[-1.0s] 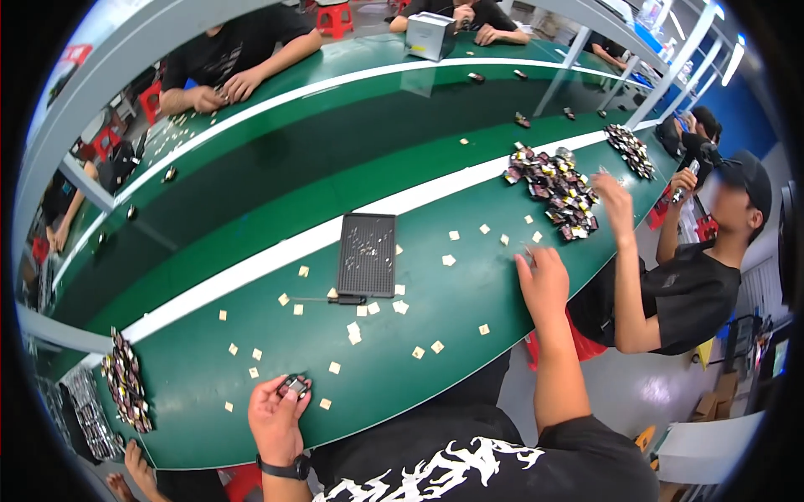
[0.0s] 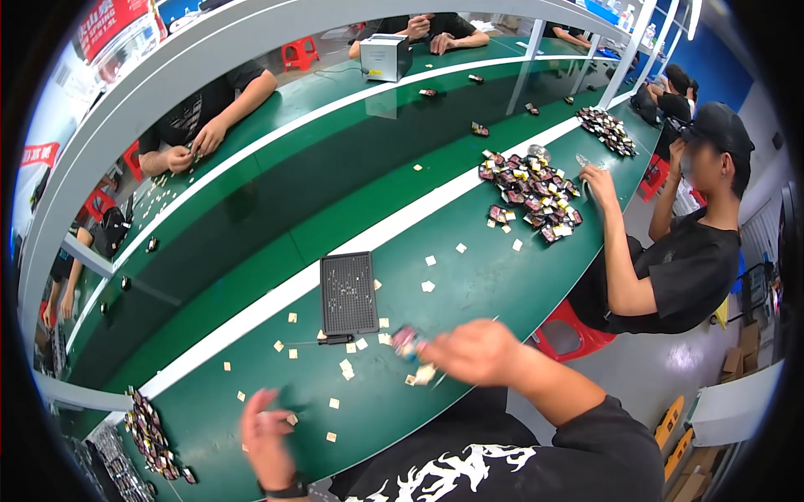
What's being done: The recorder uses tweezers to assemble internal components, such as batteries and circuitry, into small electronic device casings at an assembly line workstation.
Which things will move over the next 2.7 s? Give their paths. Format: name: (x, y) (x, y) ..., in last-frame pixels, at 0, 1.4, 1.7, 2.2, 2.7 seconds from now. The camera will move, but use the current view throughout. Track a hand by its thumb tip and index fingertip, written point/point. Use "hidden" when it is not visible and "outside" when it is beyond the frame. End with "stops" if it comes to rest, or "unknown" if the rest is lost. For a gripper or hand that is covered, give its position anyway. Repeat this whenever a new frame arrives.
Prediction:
small black electronic casing with battery: (407, 343) (316, 393) stops
left hand: (264, 413)/(259, 391) (317, 400)/(309, 387) (312, 400)/(310, 389) (320, 405)/(315, 392) (319, 407)/(313, 394)
right hand: (441, 354)/(424, 348) (343, 404)/(346, 406) (340, 404)/(343, 403) (335, 401)/(345, 396) (331, 399)/(344, 395)

